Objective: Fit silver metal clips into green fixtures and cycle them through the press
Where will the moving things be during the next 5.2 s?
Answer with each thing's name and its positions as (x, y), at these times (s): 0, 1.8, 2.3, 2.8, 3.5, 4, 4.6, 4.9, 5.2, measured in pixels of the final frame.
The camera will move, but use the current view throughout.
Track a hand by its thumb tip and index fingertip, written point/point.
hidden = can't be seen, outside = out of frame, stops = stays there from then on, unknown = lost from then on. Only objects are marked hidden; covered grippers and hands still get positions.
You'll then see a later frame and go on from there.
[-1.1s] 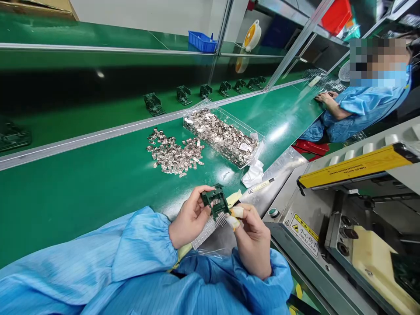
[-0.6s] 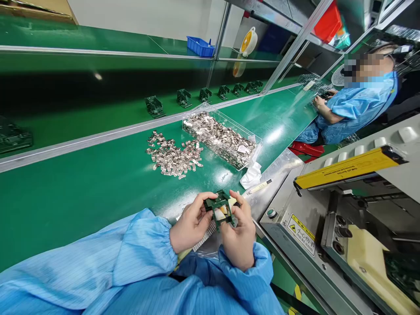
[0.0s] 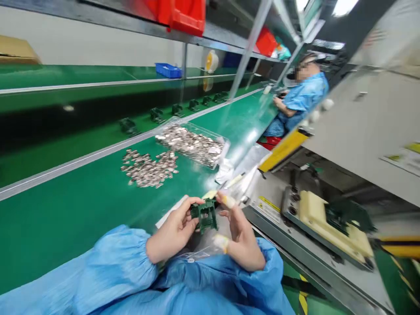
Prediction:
green plastic fixture: (205, 214) (334, 215) stops
green plastic fixture: (341, 217) (252, 218) (170, 144) (100, 131) (113, 127) stops
green plastic fixture: outside outside outside outside outside outside (186, 203) (187, 206) (187, 207)
left hand: (202, 221)/(204, 207) (248, 229)/(255, 207) (161, 156)/(162, 135) (106, 133)/(88, 123) outside (45, 165)/(10, 157) (191, 216)/(188, 195) (189, 217)/(188, 198) (186, 214)/(188, 199)

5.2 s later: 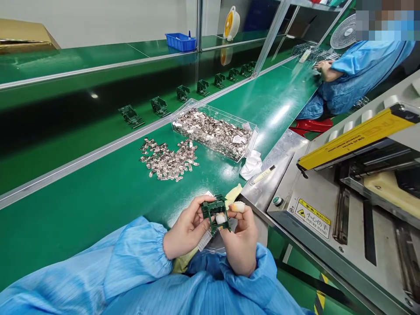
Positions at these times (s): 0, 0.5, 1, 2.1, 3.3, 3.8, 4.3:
green plastic fixture: (215, 214) (214, 217) (219, 230) (217, 199) (218, 207) (227, 216) (359, 308)
left hand: (214, 221)/(215, 202) (214, 219)/(214, 206) (220, 234)/(219, 216) (219, 203)/(213, 190) (213, 212)/(214, 197) (221, 221)/(222, 204) (321, 284)/(351, 263)
right hand: (220, 219)/(229, 210) (216, 218)/(227, 211) (222, 230)/(233, 224) (223, 233)/(219, 233) (219, 210)/(217, 209) (223, 216)/(229, 207) unknown

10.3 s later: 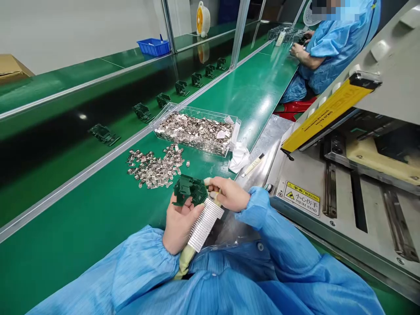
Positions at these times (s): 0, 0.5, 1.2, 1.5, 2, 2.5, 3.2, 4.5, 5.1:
green plastic fixture: (190, 191) (192, 190) (193, 190) (193, 194) (192, 198) (202, 204) (209, 208) (208, 209) (208, 215)
left hand: (203, 203)/(192, 187) (206, 203)/(194, 186) (205, 203)/(192, 188) (207, 207)/(189, 193) (207, 212)/(190, 199) (207, 214)/(197, 192) (207, 216)/(205, 198) (208, 213)/(206, 199) (208, 220)/(207, 203)
right hand: (215, 195)/(208, 194) (215, 199)/(210, 197) (219, 183)/(222, 176) (217, 210)/(216, 207) (209, 214)/(217, 207) (222, 210)/(222, 211) (213, 213)/(214, 212) (209, 212)/(214, 207) (207, 216)/(216, 214)

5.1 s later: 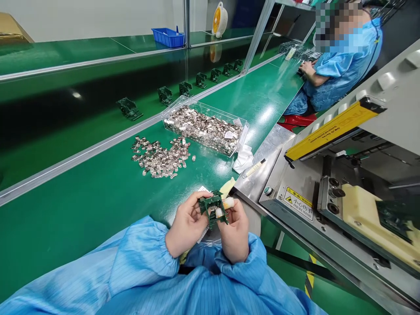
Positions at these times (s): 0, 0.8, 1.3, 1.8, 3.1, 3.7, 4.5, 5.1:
green plastic fixture: (213, 209) (219, 215) (207, 193) (206, 191) (210, 198) (211, 198) (214, 203) (243, 235)
left hand: (212, 214)/(213, 198) (221, 219)/(217, 202) (213, 199)/(201, 186) (211, 196)/(200, 184) (209, 202)/(206, 188) (209, 203)/(207, 188) (211, 209)/(209, 193) (239, 240)/(245, 214)
right hand: (213, 210)/(221, 209) (234, 218)/(235, 216) (217, 211)/(216, 222) (214, 221)/(214, 230) (230, 209)/(228, 209) (223, 208)/(218, 205) (212, 202)/(219, 189) (247, 272)/(256, 208)

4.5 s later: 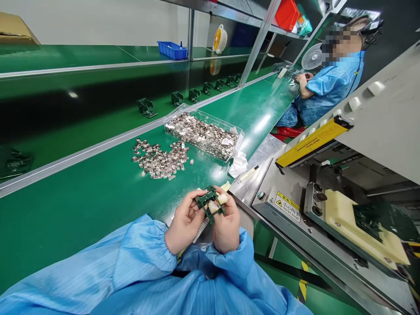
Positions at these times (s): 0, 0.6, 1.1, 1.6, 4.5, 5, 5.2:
green plastic fixture: (369, 220) (369, 220) (382, 220) (261, 207) (113, 114) stops
green plastic fixture: (211, 203) (237, 232) outside (385, 224) hidden hidden hidden
green plastic fixture: (14, 163) hidden hidden hidden (45, 146) (36, 143) (31, 141)
left hand: (208, 208)/(205, 194) (233, 237)/(238, 214) (410, 248)/(401, 207) (276, 212)/(273, 194) (54, 157)/(11, 135) unknown
right hand: (209, 202)/(215, 191) (240, 265)/(249, 207) outside (384, 230)/(393, 206) (191, 159)/(194, 160) unknown

